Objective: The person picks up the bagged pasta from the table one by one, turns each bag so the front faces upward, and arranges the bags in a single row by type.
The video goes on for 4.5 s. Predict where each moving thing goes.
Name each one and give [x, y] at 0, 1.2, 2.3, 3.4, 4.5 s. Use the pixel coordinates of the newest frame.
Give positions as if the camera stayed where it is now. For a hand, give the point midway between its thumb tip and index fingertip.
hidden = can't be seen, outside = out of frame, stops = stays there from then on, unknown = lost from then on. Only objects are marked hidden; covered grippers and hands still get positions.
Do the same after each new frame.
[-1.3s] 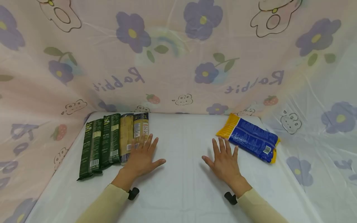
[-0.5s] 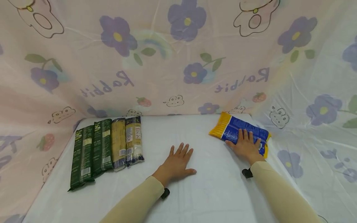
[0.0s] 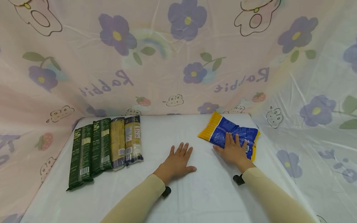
blue and yellow orecchiette bag: [230, 135] [191, 144] [175, 148] stops
right hand: [223, 140] [201, 146] [185, 159] [199, 167] [199, 167]

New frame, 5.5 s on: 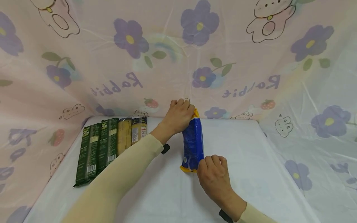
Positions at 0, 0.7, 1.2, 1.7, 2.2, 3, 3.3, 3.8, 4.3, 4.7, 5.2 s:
blue and yellow orecchiette bag: [192, 141] [196, 137] [191, 141] [190, 143] [187, 145] [183, 145] [181, 145] [179, 146] [178, 148] [175, 150] [174, 149]
left hand: [192, 112] [190, 108] [187, 113] [191, 116] [186, 116] [183, 116] [179, 117] [175, 119] [173, 120] [171, 123] [171, 124]
right hand: [206, 169] [211, 163] [198, 167] [193, 170] [184, 172] [178, 172] [171, 172] [171, 173] [190, 156] [184, 157] [184, 157]

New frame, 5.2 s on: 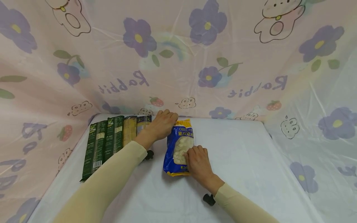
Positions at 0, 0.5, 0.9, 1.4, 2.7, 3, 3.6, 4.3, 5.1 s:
blue and yellow orecchiette bag: [179, 147] [179, 148] [179, 147] [178, 147] [196, 152] [194, 153] [192, 153] [190, 153] [185, 150]
left hand: [177, 122] [178, 123] [176, 124] [178, 124] [185, 125] [183, 126] [181, 126] [194, 143] [189, 155]
right hand: [188, 156] [188, 159] [188, 158] [185, 155] [210, 155] [208, 156] [204, 156] [207, 154] [195, 154]

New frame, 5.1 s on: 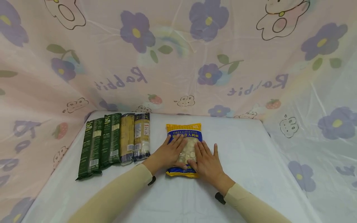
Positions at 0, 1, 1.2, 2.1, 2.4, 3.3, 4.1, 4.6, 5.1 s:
blue and yellow orecchiette bag: [184, 149] [196, 146] [196, 145] [218, 143] [233, 142] [243, 143] [246, 144] [249, 145] [249, 145]
clear spaghetti pack with dark ends and white label: [142, 136] [142, 136] [142, 136] [142, 136] [142, 136] [143, 135] [145, 136] [178, 153] [179, 153]
left hand: [187, 154] [196, 153] [195, 153] [148, 134] unknown
right hand: [194, 153] [195, 150] [194, 149] [217, 147] [233, 147] [243, 146] [247, 144] [215, 144] [186, 171]

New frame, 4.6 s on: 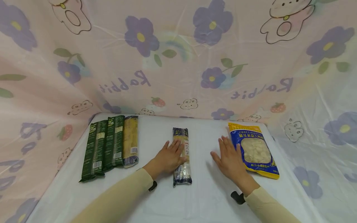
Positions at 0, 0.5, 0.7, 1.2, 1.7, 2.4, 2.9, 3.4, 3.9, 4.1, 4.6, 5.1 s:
clear spaghetti pack with dark ends and white label: [181, 156] [181, 157] [182, 157] [182, 157] [182, 156] [184, 147] [188, 136] [187, 138] [184, 139] [183, 140] [181, 140] [179, 139]
left hand: [185, 151] [186, 150] [186, 145] [190, 134] [189, 131] [192, 121] [193, 113] [191, 113] [185, 111] [183, 111] [183, 111] [178, 112]
right hand: [218, 147] [188, 174] [188, 176] [188, 177] [188, 177] [188, 176] [194, 163] [190, 166] [189, 167] [189, 166] [187, 166] [186, 166]

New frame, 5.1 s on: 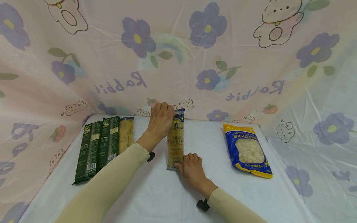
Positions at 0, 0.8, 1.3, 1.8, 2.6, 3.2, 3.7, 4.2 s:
clear spaghetti pack with dark ends and white label: [176, 140] [179, 152] [178, 155] [178, 157] [179, 159] [178, 158] [181, 155] [190, 153]
left hand: [174, 113] [175, 122] [175, 126] [174, 127] [177, 129] [179, 154] [183, 153] [191, 151]
right hand: [182, 167] [188, 179] [187, 181] [186, 181] [187, 181] [177, 170] [181, 167] [187, 161]

